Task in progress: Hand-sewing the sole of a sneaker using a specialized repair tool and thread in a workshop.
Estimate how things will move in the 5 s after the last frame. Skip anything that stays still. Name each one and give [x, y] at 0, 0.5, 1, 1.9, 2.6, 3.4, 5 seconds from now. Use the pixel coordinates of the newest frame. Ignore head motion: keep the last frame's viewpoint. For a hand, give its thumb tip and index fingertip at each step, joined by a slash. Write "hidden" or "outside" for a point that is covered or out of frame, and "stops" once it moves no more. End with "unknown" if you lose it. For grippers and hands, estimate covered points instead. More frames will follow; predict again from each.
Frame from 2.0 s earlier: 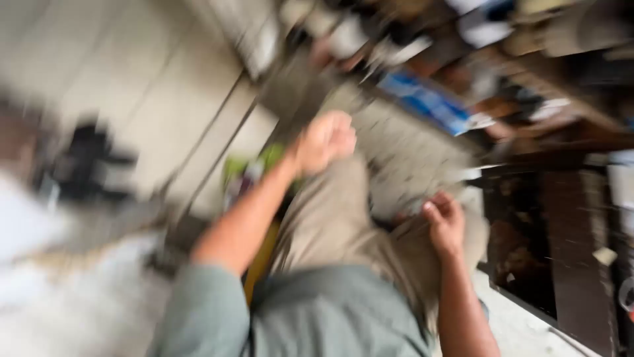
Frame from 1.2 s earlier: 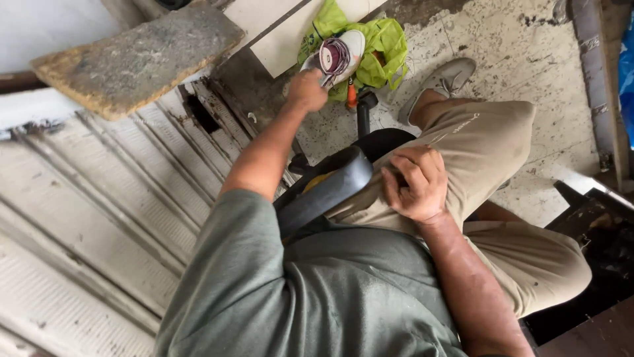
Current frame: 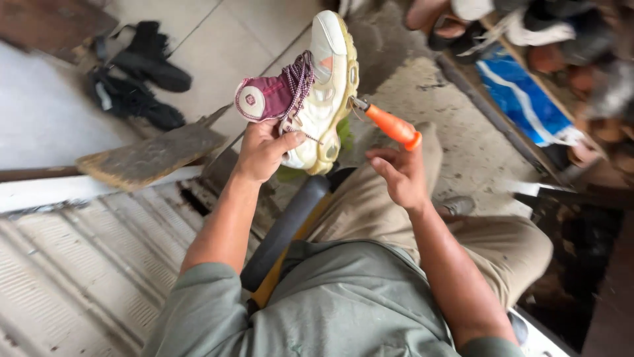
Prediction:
white sneaker with purple tongue: [317, 94] [462, 153] [482, 237] [475, 245] [460, 241] [461, 245] [464, 233]
orange-handled stitching awl: [387, 122] [522, 190] [485, 299] hidden hidden hidden hidden
left hand: [309, 129]/[306, 102] [436, 186]/[438, 170] [460, 248]/[477, 231] [479, 261]/[486, 258] [470, 245]/[476, 249] [475, 248]/[483, 244] [449, 236]/[456, 233]
right hand: [379, 160]/[395, 124] [485, 264]/[470, 263] outside/[615, 328] [492, 264]/[493, 268] [499, 258]/[494, 261] [500, 257]/[498, 269] [492, 256]/[492, 266]

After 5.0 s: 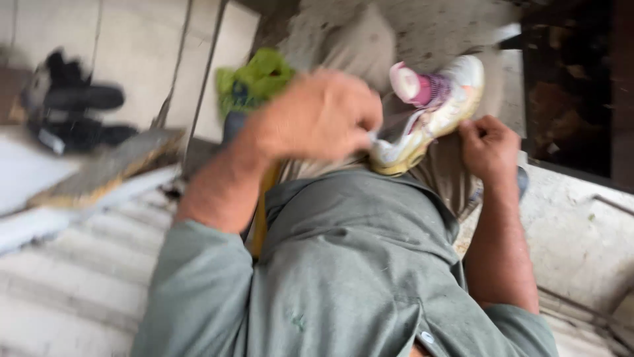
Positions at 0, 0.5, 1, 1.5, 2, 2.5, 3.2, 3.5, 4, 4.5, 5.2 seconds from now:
white sneaker with purple tongue: [432, 113] [429, 104] [428, 111] [422, 115] [418, 115] [422, 115] [417, 119] [413, 118] [416, 110] [403, 99] [411, 111]
orange-handled stitching awl: hidden hidden hidden hidden hidden hidden hidden hidden [522, 161] [548, 147] [429, 186]
thin orange sewing thread: hidden hidden [293, 122] [328, 107] [354, 97] [322, 68] hidden hidden hidden hidden [455, 116]
right hand: [464, 123]/[469, 133] [465, 116]/[465, 126] [467, 119]/[470, 128] [461, 120]/[461, 131] [461, 122]/[460, 131] [461, 123]/[462, 131] [461, 120]/[467, 133] [459, 116]/[465, 125] [443, 111]/[477, 132] [536, 163]/[536, 157] [467, 125]/[466, 118]

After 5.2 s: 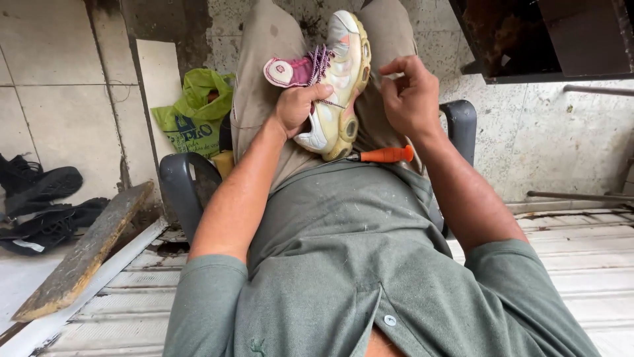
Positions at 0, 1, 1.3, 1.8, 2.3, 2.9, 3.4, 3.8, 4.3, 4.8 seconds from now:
thin orange sewing thread: [374, 77] [385, 71] [387, 71] [386, 72] [381, 79] [388, 87] [385, 76] [401, 65] [234, 113] [204, 123]
left hand: [330, 90]/[336, 87] [331, 86]/[336, 83] [332, 88]/[337, 85] [331, 88]/[335, 86] [331, 89]/[334, 83] [334, 95]/[331, 86] [324, 93]/[326, 86] [330, 92]/[326, 75] [140, 126]/[135, 134] [70, 109]/[97, 136]
right hand: [389, 80]/[385, 75] [408, 74]/[422, 54] [405, 60]/[420, 49] [404, 58]/[417, 50] [395, 74]/[403, 77] [396, 121]/[407, 106] [385, 98]/[407, 46] [425, 64]/[438, 51] [439, 63]/[454, 59] [339, 90]/[384, 69]

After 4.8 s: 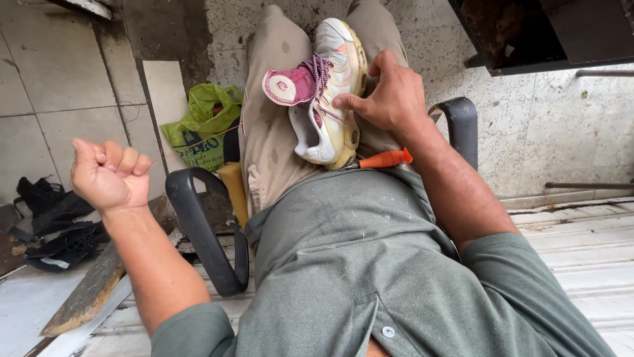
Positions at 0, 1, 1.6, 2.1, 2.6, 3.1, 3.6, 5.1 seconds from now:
white sneaker with purple tongue: [330, 93] [337, 90] [337, 114] [337, 113] [333, 112] [332, 107] [331, 104] [330, 109]
orange-handled stitching awl: [381, 160] [383, 168] [416, 152] [417, 143] [418, 133] [413, 135] [396, 127] hidden
thin orange sewing thread: [203, 142] [387, 87] [387, 87] [387, 87] [387, 87] [387, 87] [387, 87] hidden
left hand: [78, 139]/[105, 162] [343, 75]/[352, 65] [334, 100]/[345, 95] [338, 106]/[346, 95] [330, 107]/[341, 98] [336, 108]/[341, 96] stops
right hand: [332, 100]/[376, 75] [393, 177]/[388, 163] [416, 159]/[410, 135] [414, 149]/[409, 126] [423, 137]/[411, 119] [410, 143]/[397, 114] [402, 137]/[383, 115] [388, 125]/[361, 103]

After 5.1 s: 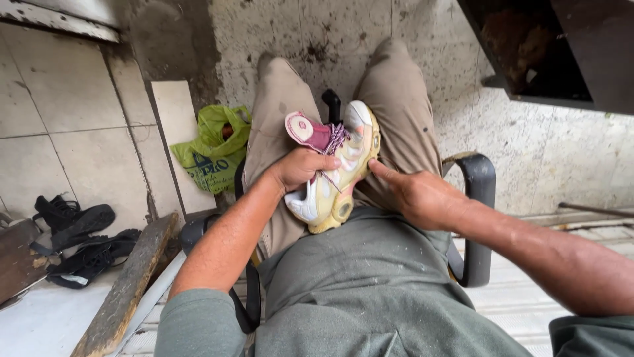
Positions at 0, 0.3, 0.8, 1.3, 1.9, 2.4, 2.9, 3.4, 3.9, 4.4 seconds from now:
white sneaker with purple tongue: [339, 167] [336, 167] [336, 164] [338, 156] [343, 143] [337, 143] [354, 146] [358, 168] [353, 158] [351, 155]
thin orange sewing thread: hidden hidden hidden hidden hidden hidden hidden hidden [303, 159] [289, 187]
left hand: [345, 165]/[352, 155] [344, 160]/[349, 154] [340, 153]/[351, 151] [340, 157]/[349, 145] [344, 155]/[357, 141] [346, 141]/[357, 124] [356, 144]/[375, 129] [333, 187]/[331, 169] [295, 174]/[293, 177] [238, 208]/[245, 212]
right hand: [397, 189]/[370, 163] [393, 183]/[368, 160] [397, 178]/[367, 150] [389, 177]/[374, 151] [374, 145]/[372, 136] [381, 136]/[382, 139] [394, 143]/[409, 153] [396, 142]/[410, 151] [393, 141]/[407, 150] [391, 139]/[405, 149]

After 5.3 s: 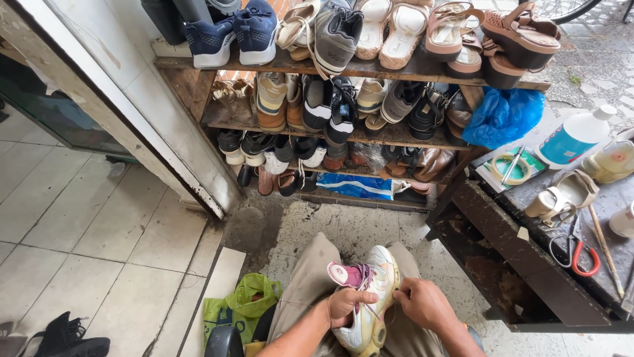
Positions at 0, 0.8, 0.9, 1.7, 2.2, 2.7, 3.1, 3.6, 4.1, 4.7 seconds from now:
orange-handled stitching awl: hidden hidden hidden [444, 342] [397, 346] outside stops
thin orange sewing thread: hidden hidden hidden hidden hidden [406, 307] [402, 302] [406, 316] [410, 321] hidden
left hand: [376, 298]/[388, 302] [376, 307]/[373, 297] [376, 308]/[371, 298] [370, 306]/[374, 305] [372, 301]/[363, 302] [370, 307]/[369, 295] [367, 306]/[370, 299] [366, 308]/[368, 300] [373, 309]/[371, 304] [361, 312]/[365, 303]
right hand: [396, 293]/[406, 302] [396, 296]/[406, 305] [396, 296]/[403, 304] [406, 306]/[414, 319] outside/[392, 342] [415, 301]/[424, 290] [409, 300]/[412, 292] [452, 286]/[425, 264] [439, 347]/outside [402, 309]/[403, 293]

